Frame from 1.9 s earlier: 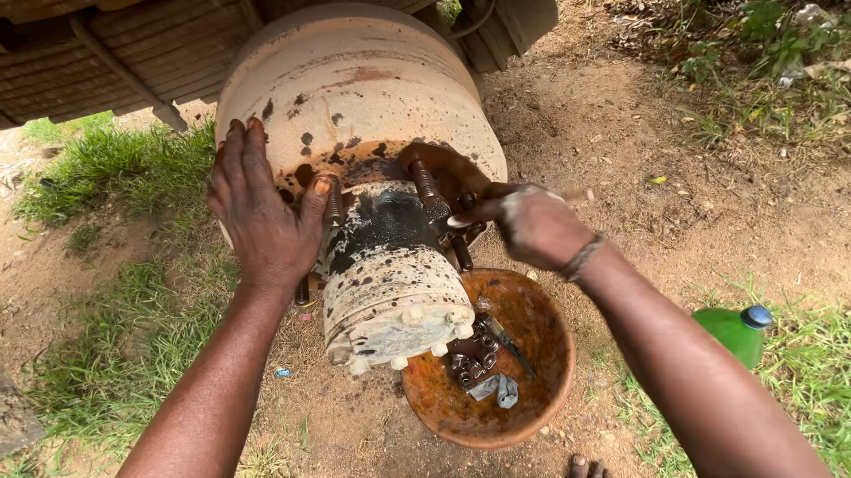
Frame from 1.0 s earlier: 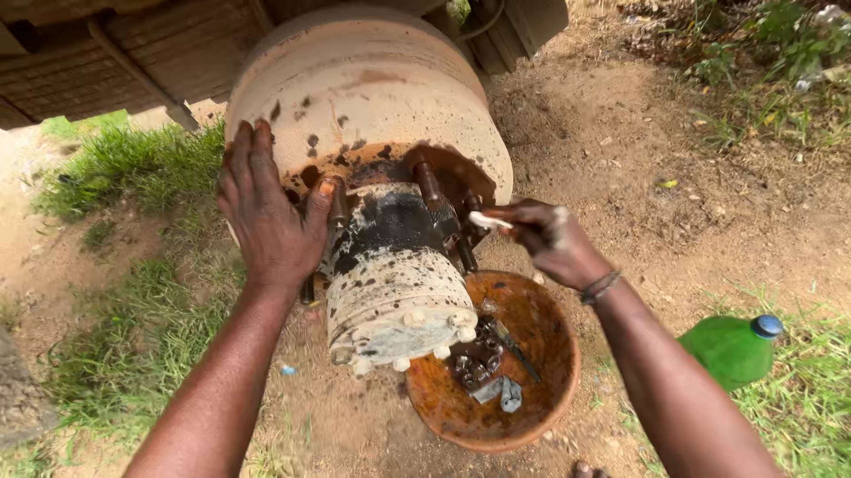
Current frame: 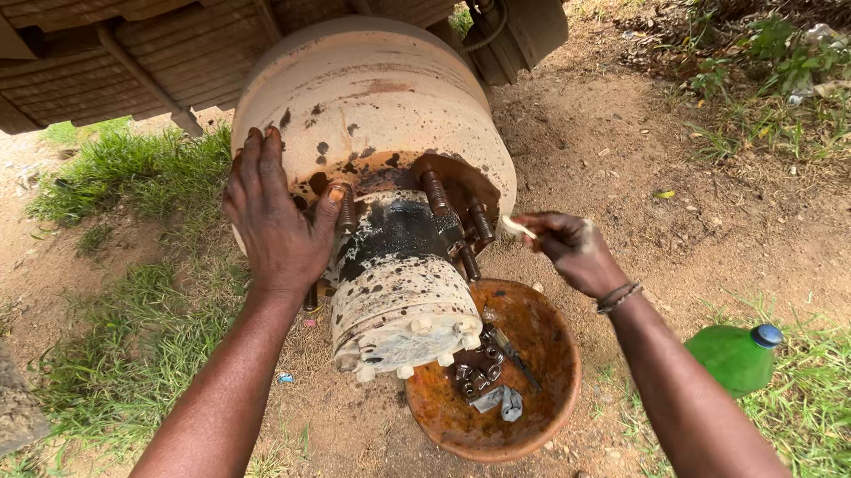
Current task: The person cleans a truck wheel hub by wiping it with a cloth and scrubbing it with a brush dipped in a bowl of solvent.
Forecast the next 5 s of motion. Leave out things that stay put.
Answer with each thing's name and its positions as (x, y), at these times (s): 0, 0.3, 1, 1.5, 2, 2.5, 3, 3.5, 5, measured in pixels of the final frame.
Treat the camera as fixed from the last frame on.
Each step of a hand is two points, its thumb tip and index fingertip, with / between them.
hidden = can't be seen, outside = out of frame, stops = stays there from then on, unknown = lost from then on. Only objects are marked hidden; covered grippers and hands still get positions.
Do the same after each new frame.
white-headed toothbrush: (533, 235) (531, 242) (494, 268) (497, 273) (501, 274) (519, 244) (518, 237) (511, 269) (508, 246)
right hand: (519, 238)/(504, 228) (521, 245)/(506, 232) (493, 256)/(487, 254) (493, 252)/(487, 247) (494, 254)/(486, 250) (515, 248)/(505, 249) (514, 238)/(507, 235) (509, 238)/(505, 223) (499, 237)/(494, 225)

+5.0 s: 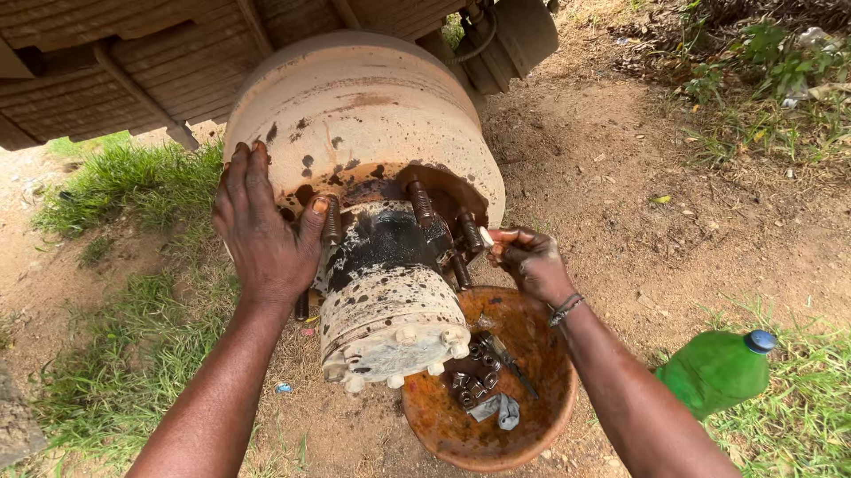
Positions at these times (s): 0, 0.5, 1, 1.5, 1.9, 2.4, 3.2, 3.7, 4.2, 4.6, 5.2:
white-headed toothbrush: (503, 254) (515, 232) (502, 237) (491, 258) (488, 251) (479, 272) (482, 404) (462, 404) (459, 395) (465, 385) (492, 360)
right hand: (494, 245)/(488, 233) (499, 230)/(482, 229) (493, 240)/(486, 236) (490, 261)/(486, 254) (495, 263)/(487, 262) (483, 274)/(485, 263) (494, 386)/(498, 395) (472, 400)/(476, 414) (461, 421)/(464, 410) (462, 401)/(460, 398) (511, 367)/(501, 356)

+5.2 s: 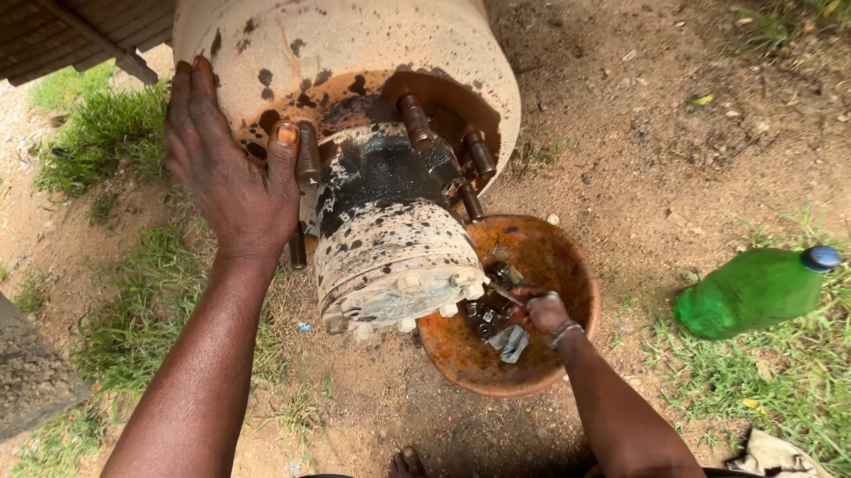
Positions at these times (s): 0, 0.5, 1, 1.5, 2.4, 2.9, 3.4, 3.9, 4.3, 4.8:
white-headed toothbrush: (508, 296) (547, 179) (530, 141) (525, 150) (519, 161) (528, 169) (538, 198) (496, 283) (496, 294) (517, 281)
right hand: (529, 303)/(517, 292) (577, 186)/(574, 194) (565, 130)/(588, 144) (561, 130)/(584, 141) (563, 159)/(585, 172) (560, 173)/(566, 183) (548, 188)/(565, 199) (524, 270)/(536, 281) (508, 318)/(504, 313) (531, 293)/(518, 280)

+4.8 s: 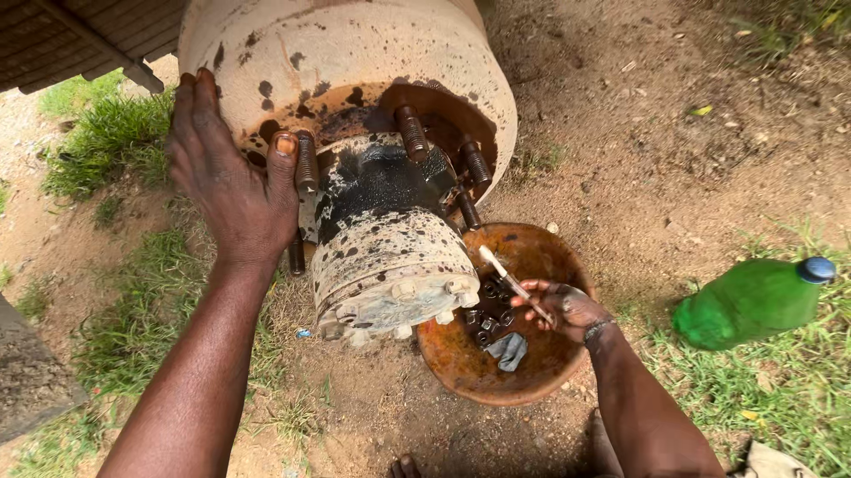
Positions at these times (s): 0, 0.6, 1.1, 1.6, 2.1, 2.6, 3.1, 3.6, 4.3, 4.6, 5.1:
white-headed toothbrush: (516, 285) (509, 275) (513, 240) (513, 205) (497, 204) (519, 206) (511, 206) (511, 209) (526, 220) (512, 210) (498, 214)
right hand: (529, 298)/(516, 284) (514, 278)/(500, 275) (547, 233)/(545, 235) (509, 209)/(524, 209) (503, 206)/(518, 209) (510, 204)/(526, 213) (508, 205)/(516, 213) (518, 206)/(520, 206) (505, 213)/(505, 215) (516, 211)/(520, 207) (511, 215)/(513, 218)

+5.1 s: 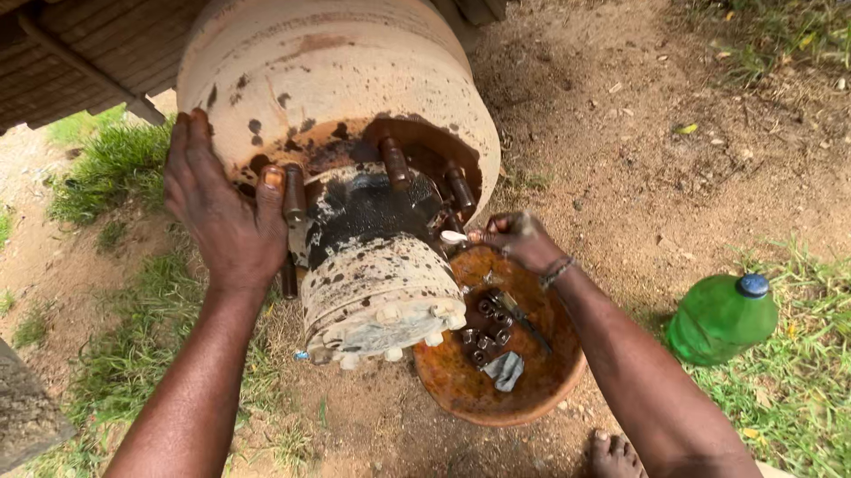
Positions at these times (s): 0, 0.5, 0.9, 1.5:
white-headed toothbrush: (481, 239) (509, 238) (489, 242) (515, 245)

